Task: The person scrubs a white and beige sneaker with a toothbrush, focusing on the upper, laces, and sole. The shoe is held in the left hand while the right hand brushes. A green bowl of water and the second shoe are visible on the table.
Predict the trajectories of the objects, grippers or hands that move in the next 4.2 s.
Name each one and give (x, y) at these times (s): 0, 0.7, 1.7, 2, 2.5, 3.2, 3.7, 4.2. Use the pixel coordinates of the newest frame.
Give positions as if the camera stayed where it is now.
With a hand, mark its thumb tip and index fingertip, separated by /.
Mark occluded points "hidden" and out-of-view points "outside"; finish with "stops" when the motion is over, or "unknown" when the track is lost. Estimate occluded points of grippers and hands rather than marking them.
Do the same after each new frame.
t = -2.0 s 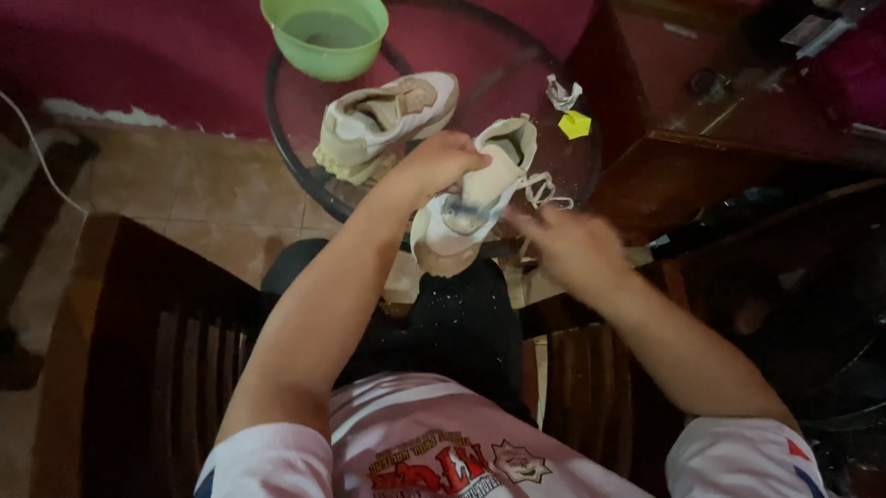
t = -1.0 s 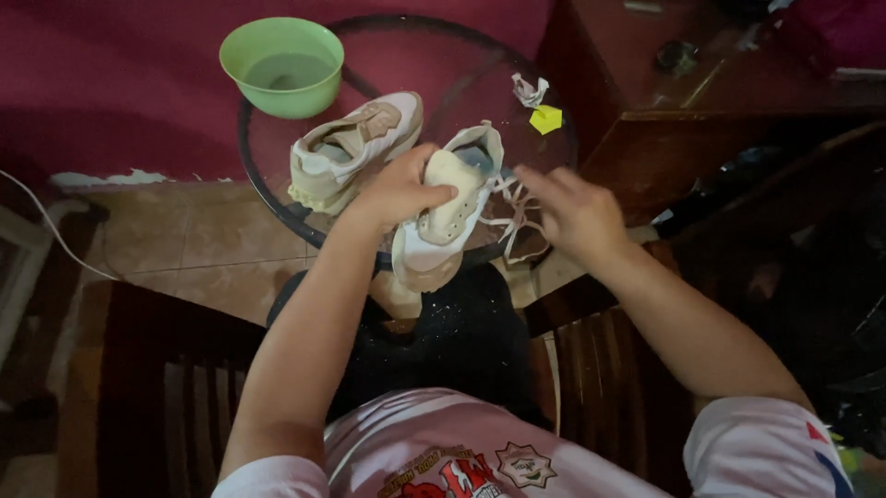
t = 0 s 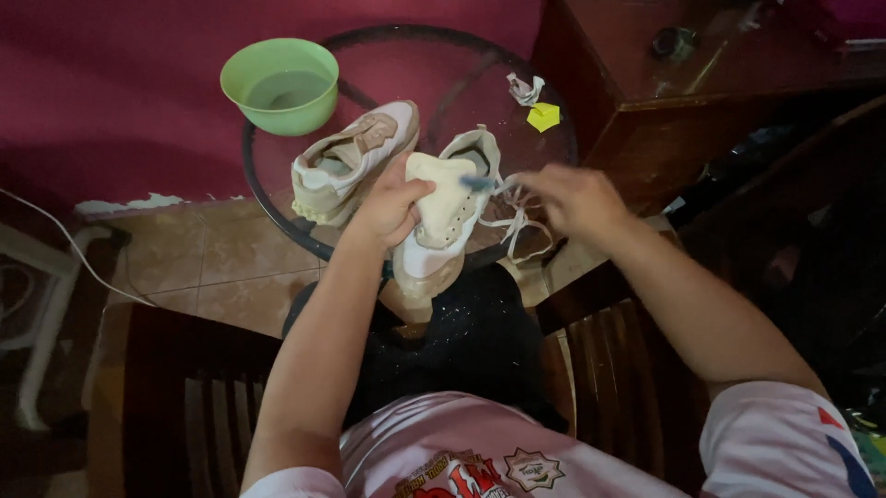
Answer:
blue toothbrush: (504, 187) (496, 200) (524, 170) (550, 137) (481, 176) (500, 224) (489, 185) (461, 183)
left hand: (438, 184)/(431, 161) (435, 183)/(425, 163) (430, 186)/(418, 162) (426, 215)/(434, 186) (438, 292)/(450, 270) (454, 282)/(457, 225) (459, 276)/(461, 221) (453, 258)/(432, 198)
right hand: (543, 191)/(519, 182) (535, 191)/(509, 182) (560, 174)/(535, 167) (564, 159)/(552, 145) (482, 205)/(475, 163) (495, 233)/(486, 209) (519, 181)/(512, 180) (490, 169)/(487, 185)

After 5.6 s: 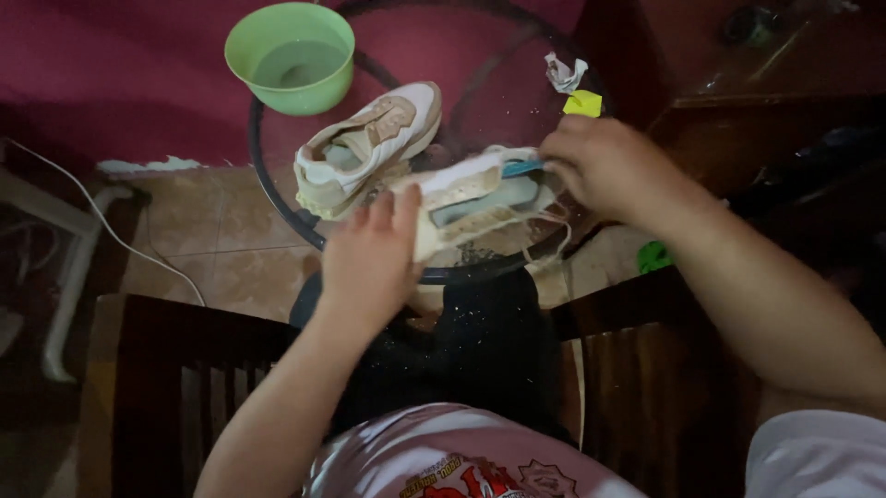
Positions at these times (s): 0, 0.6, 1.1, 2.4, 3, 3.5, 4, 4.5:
white and beige sneaker: (464, 205) (444, 197) (451, 194) (451, 196) (460, 199) stops
blue toothbrush: (519, 167) (462, 204) (472, 206) (512, 184) (555, 179) (527, 208) (509, 220) (515, 214)
left hand: (412, 261)/(408, 190) (417, 232)/(392, 181) (421, 239)/(390, 179) (426, 245)/(391, 185) (437, 250)/(400, 176) (445, 260)/(404, 177) (449, 270)/(409, 181) (448, 274)/(410, 181)
right hand: (548, 169)/(539, 163) (507, 189)/(493, 188) (523, 189)/(522, 186) (557, 171)/(558, 172) (601, 199)/(606, 203) (585, 202)/(579, 211) (559, 199)/(541, 203) (572, 193)/(553, 197)

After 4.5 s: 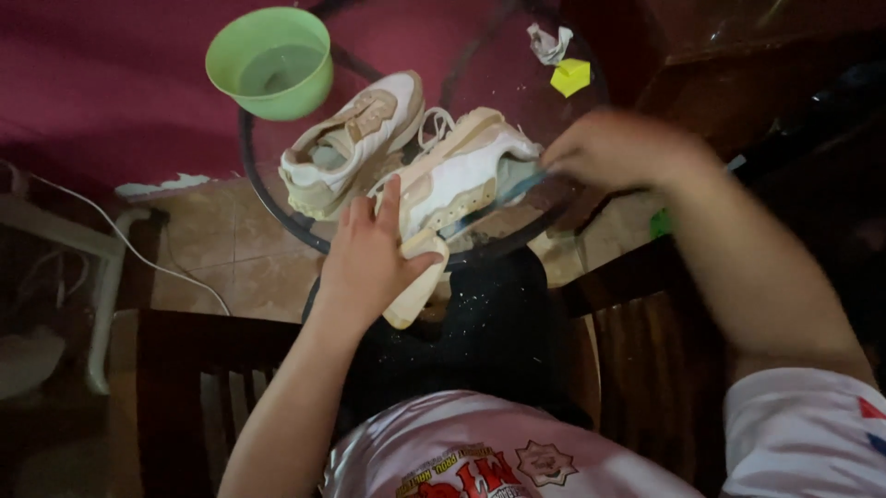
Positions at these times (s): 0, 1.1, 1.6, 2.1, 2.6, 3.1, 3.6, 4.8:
blue toothbrush: (501, 199) (493, 166) (590, 109) (520, 143) (499, 141) (490, 159) (513, 170) (533, 120)
left hand: (439, 265)/(391, 177) (410, 230)/(387, 160) (414, 226)/(389, 159) (422, 237)/(391, 181) (461, 253)/(413, 195) (474, 272)/(416, 196) (475, 271)/(416, 196) (439, 265)/(403, 185)
right hand: (556, 172)/(538, 177) (542, 159)/(518, 153) (658, 94)/(640, 89) (561, 175)/(539, 161) (515, 169)/(507, 150) (488, 176)/(484, 158) (505, 177)/(496, 167) (562, 119)/(549, 113)

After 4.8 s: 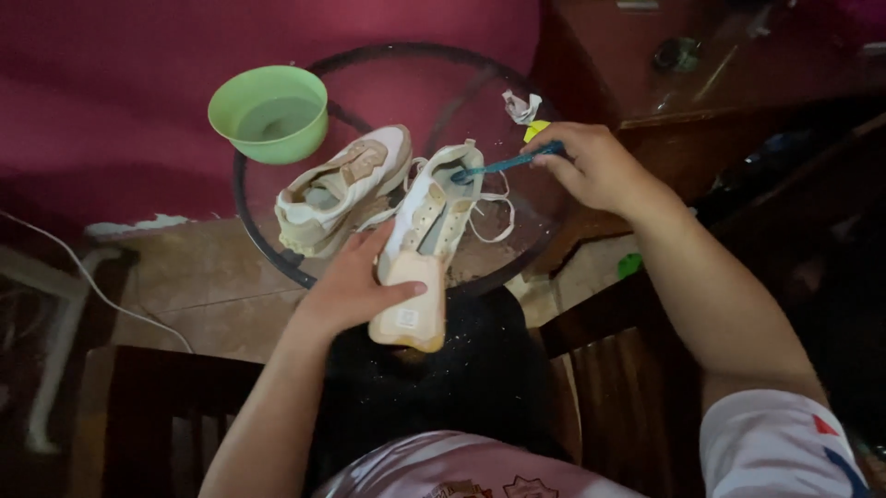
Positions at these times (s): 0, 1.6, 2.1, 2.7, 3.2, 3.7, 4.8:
blue toothbrush: (509, 163) (464, 175) (469, 173) (477, 171) (464, 171) (463, 170) (452, 210)
left hand: (425, 292)/(391, 219) (446, 239)/(435, 176) unknown
right hand: (535, 163)/(523, 157) (462, 228)/(461, 209) (510, 244)/(496, 230) (465, 217)/(465, 215) (464, 232)/(446, 202) (459, 234)/(454, 201) (449, 239)/(460, 225)

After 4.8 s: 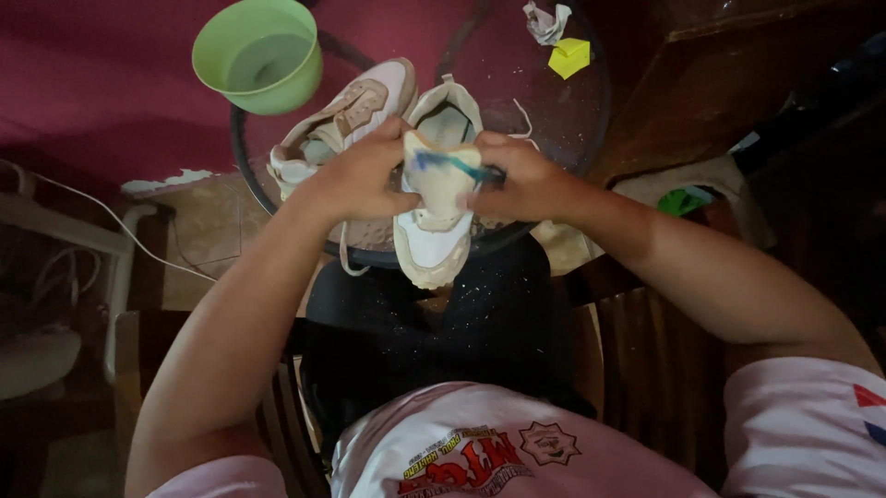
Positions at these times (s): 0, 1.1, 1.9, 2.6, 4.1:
white and beige sneaker: (440, 187) (435, 187) (436, 188) (440, 191) (394, 189)
blue toothbrush: (461, 166) (445, 216) (450, 147) (448, 151) (440, 208)
left hand: (419, 206)/(429, 166) (424, 210)/(413, 170) (442, 187)/(418, 181) (451, 230)/(445, 165) (383, 260)/(353, 184)
right hand: (459, 199)/(471, 183) (454, 206)/(468, 191) (455, 181)/(459, 160) (459, 174)/(452, 160) (505, 215)/(484, 205)

